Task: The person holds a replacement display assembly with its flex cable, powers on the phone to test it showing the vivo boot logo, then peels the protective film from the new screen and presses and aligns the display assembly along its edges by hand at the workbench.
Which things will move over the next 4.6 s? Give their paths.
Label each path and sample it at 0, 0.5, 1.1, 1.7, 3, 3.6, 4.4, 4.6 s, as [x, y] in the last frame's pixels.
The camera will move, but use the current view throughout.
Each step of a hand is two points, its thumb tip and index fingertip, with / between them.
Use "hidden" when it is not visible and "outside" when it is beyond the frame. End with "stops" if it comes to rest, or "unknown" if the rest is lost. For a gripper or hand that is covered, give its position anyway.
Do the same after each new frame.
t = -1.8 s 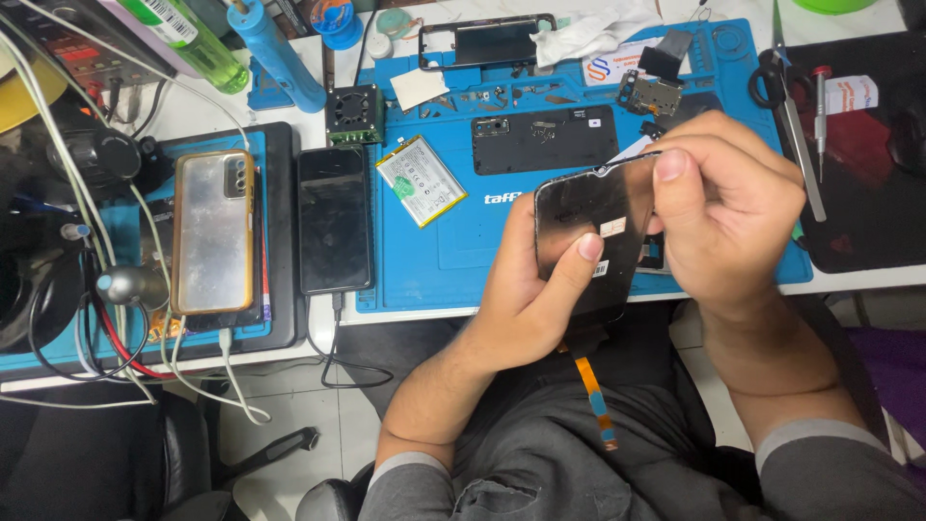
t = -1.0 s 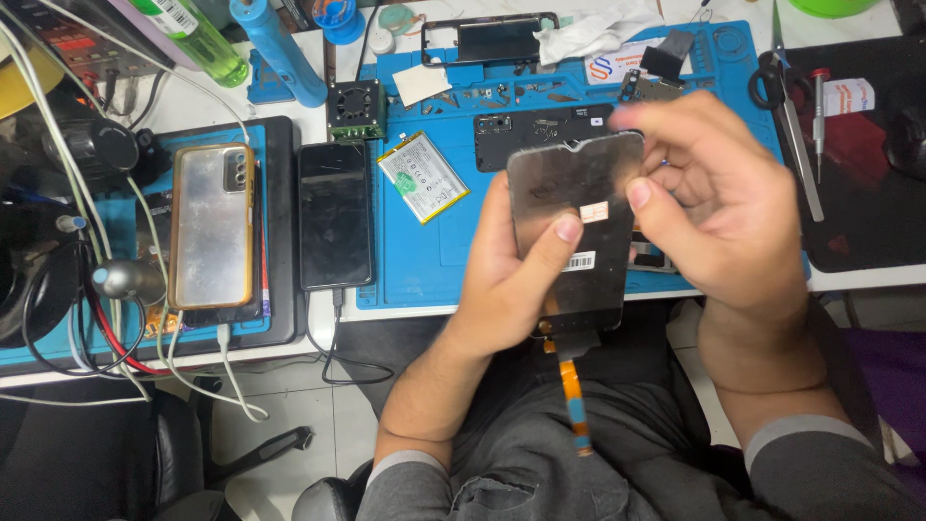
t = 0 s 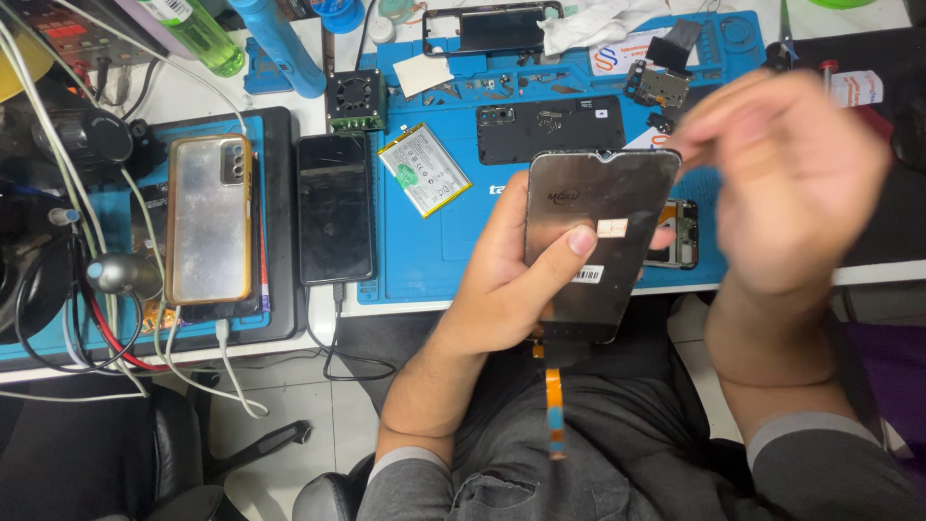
phone display assembly with orange flex cable: [593, 243] [579, 247] [565, 238] [568, 242] [573, 243] [570, 242] [570, 239] [565, 237]
left hand: [587, 230]/[596, 177] [566, 242]/[575, 174] [556, 231]/[561, 172] [557, 233]/[562, 175] [564, 234]/[567, 171] [559, 234]/[563, 174] stops
right hand: [738, 104]/[705, 135] [658, 145]/[626, 140] [634, 153]/[604, 144] [629, 163]/[586, 153] [634, 160]/[592, 150] [622, 156]/[589, 143] [623, 145]/[591, 141] [633, 148]/[587, 146]

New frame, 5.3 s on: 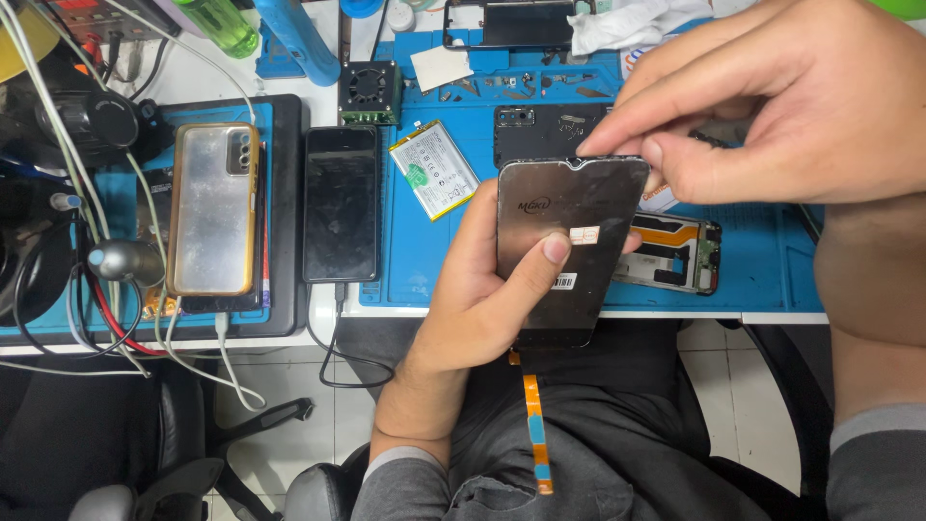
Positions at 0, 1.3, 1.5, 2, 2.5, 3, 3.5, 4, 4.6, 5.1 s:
left hand: [560, 237]/[569, 183] [560, 246]/[566, 182] [559, 241]/[563, 187] [569, 231]/[570, 170] [571, 237]/[566, 184] [567, 237]/[559, 185] [563, 238]/[555, 178] [558, 230]/[550, 172] [556, 230]/[552, 179] [561, 234]/[553, 184]
right hand: [663, 149]/[609, 143] [658, 154]/[622, 145] [642, 155]/[609, 145] [648, 143]/[614, 76] [646, 114]/[633, 54] [659, 119]/[655, 36] [663, 133]/[666, 26] [647, 126]/[673, 33] [644, 114]/[658, 41] [653, 133]/[668, 41]

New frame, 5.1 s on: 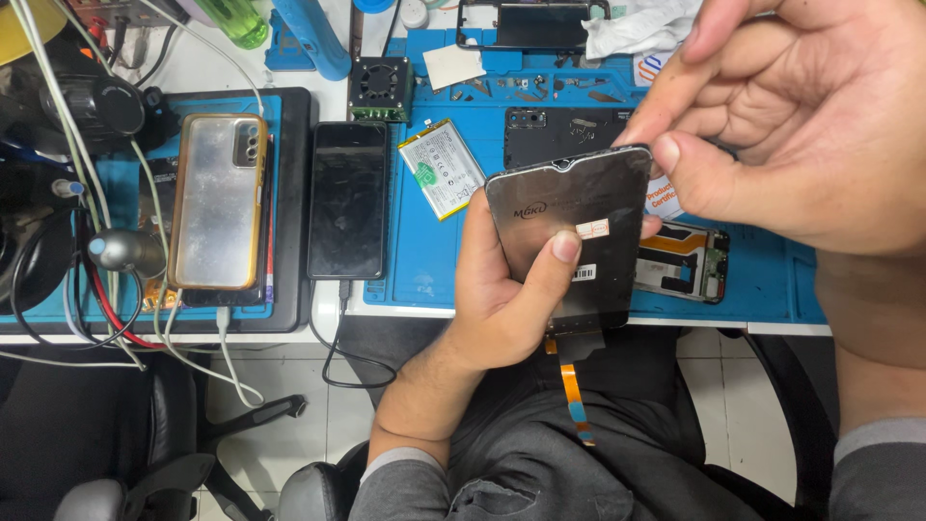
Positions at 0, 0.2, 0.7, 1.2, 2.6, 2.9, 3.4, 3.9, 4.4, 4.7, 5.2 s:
phone display assembly with orange flex cable: [572, 239] [572, 240] [571, 238] [564, 241] [559, 257] [556, 255] [561, 238] [589, 252] [607, 273] [603, 276] [595, 264]
left hand: [571, 237]/[565, 187] [572, 239]/[565, 185] [573, 238]/[566, 187] [558, 237]/[556, 177] [550, 245]/[552, 183] [547, 241]/[547, 179] [553, 232]/[543, 165] [575, 229]/[549, 184] [602, 243]/[583, 204] [599, 246]/[578, 213] [595, 236]/[575, 195]
right hand: [670, 139]/[690, 47] [681, 136]/[698, 43] [670, 142]/[693, 53] [659, 141]/[634, 122] [678, 151]/[682, 147] [670, 144]/[652, 125] [651, 115]/[633, 110] [660, 193]/[625, 159] [660, 200]/[649, 190] [647, 200]/[647, 200] [653, 192]/[640, 184]

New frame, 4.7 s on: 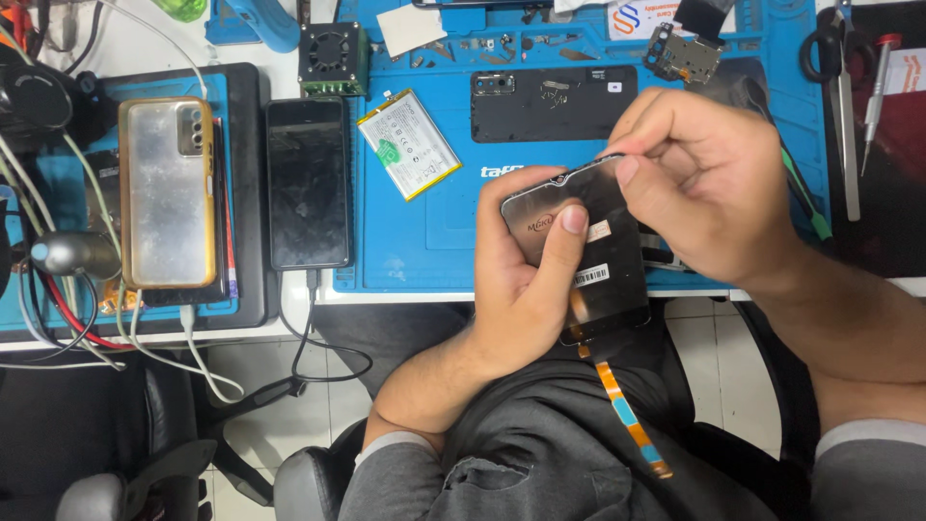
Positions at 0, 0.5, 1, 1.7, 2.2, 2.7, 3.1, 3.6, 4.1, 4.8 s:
phone display assembly with orange flex cable: [582, 249] [574, 237] [565, 257] [563, 250] [564, 248] [564, 258] [558, 251] [560, 262] [565, 262] [556, 263]
left hand: [577, 219]/[554, 184] [572, 208]/[550, 164] [550, 209]/[536, 166] [560, 220]/[544, 174] [560, 220]/[541, 174] [571, 234]/[557, 189] [563, 223]/[546, 178] [560, 229]/[541, 186] [569, 239]/[555, 191] [555, 228]/[536, 186]
right hand: [625, 166]/[625, 166] [632, 156]/[618, 149] [654, 142]/[627, 125] [633, 161]/[614, 158] [627, 154]/[607, 151] [639, 179]/[621, 170] [625, 167]/[607, 158] [645, 154]/[617, 157] [634, 178]/[619, 172] [651, 165]/[634, 159]

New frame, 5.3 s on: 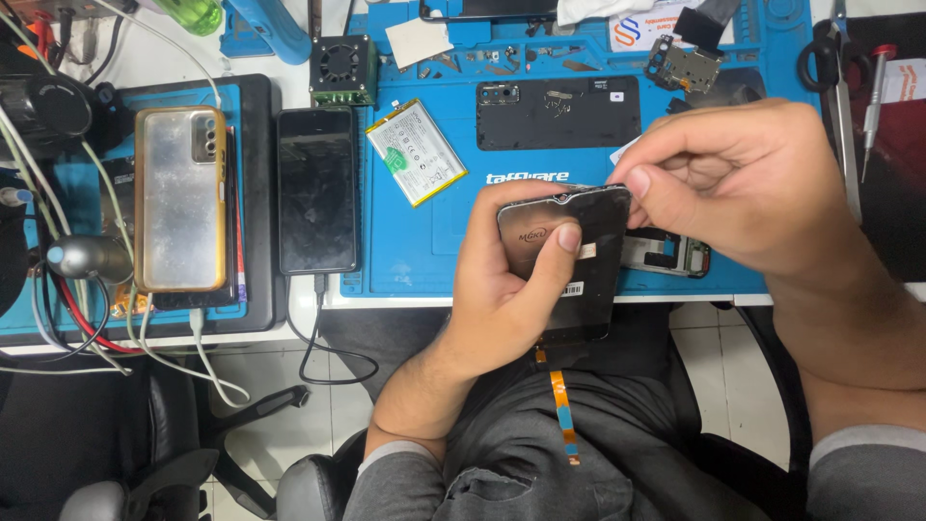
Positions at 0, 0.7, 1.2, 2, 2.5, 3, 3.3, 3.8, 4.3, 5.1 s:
phone display assembly with orange flex cable: [567, 263] [567, 260] [567, 274] [575, 262] [619, 264] [628, 285] [625, 272] [603, 267] [502, 269] [556, 314]
black and green brush: hidden hidden hidden hidden [756, 117] [756, 117] [756, 117] [756, 117] [756, 117] [693, 299]
left hand: [572, 240]/[554, 191] [569, 233]/[549, 194] [562, 237]/[543, 196] [559, 225]/[535, 186] [557, 224]/[529, 200] [579, 232]/[575, 208] [586, 228]/[578, 205] [569, 219]/[564, 194] [458, 188]/[446, 166] [572, 233]/[565, 214]
right hand: [641, 177]/[621, 172] [630, 186]/[614, 165] [656, 176]/[638, 178] [629, 191]/[604, 170] [629, 251]/[614, 204] [656, 204]/[634, 182] [628, 205]/[618, 196] [610, 202]/[593, 187] [781, 160]/[808, 122] [756, 300]/[710, 309]

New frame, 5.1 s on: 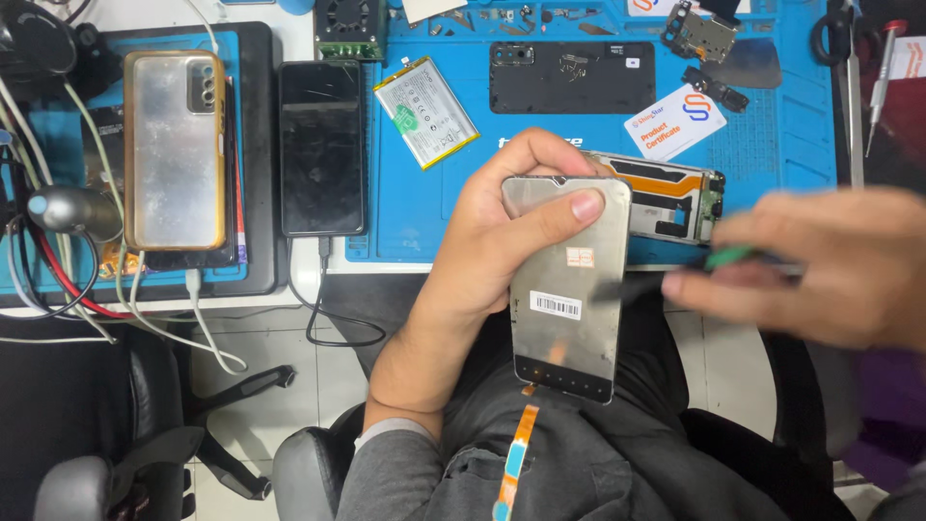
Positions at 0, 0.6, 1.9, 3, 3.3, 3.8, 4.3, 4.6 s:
phone display assembly with orange flex cable: [567, 282] [565, 277] [585, 258] [567, 247] stops
black and green brush: [702, 269] [692, 284] [798, 108] stops
left hand: [588, 199]/[578, 181] [588, 198]/[580, 171] [597, 212]/[577, 186] [580, 205]/[562, 182] [581, 201]/[561, 178] [579, 202]/[559, 180] [569, 201]/[545, 176] [569, 198]/[546, 175]
right hand: [755, 275]/[711, 284] [715, 302]/[681, 314] [668, 164]/[644, 161] [616, 171]/[605, 159] [615, 169]/[606, 157] [613, 165]/[602, 160] [610, 169]/[595, 159] [610, 169]/[594, 160]

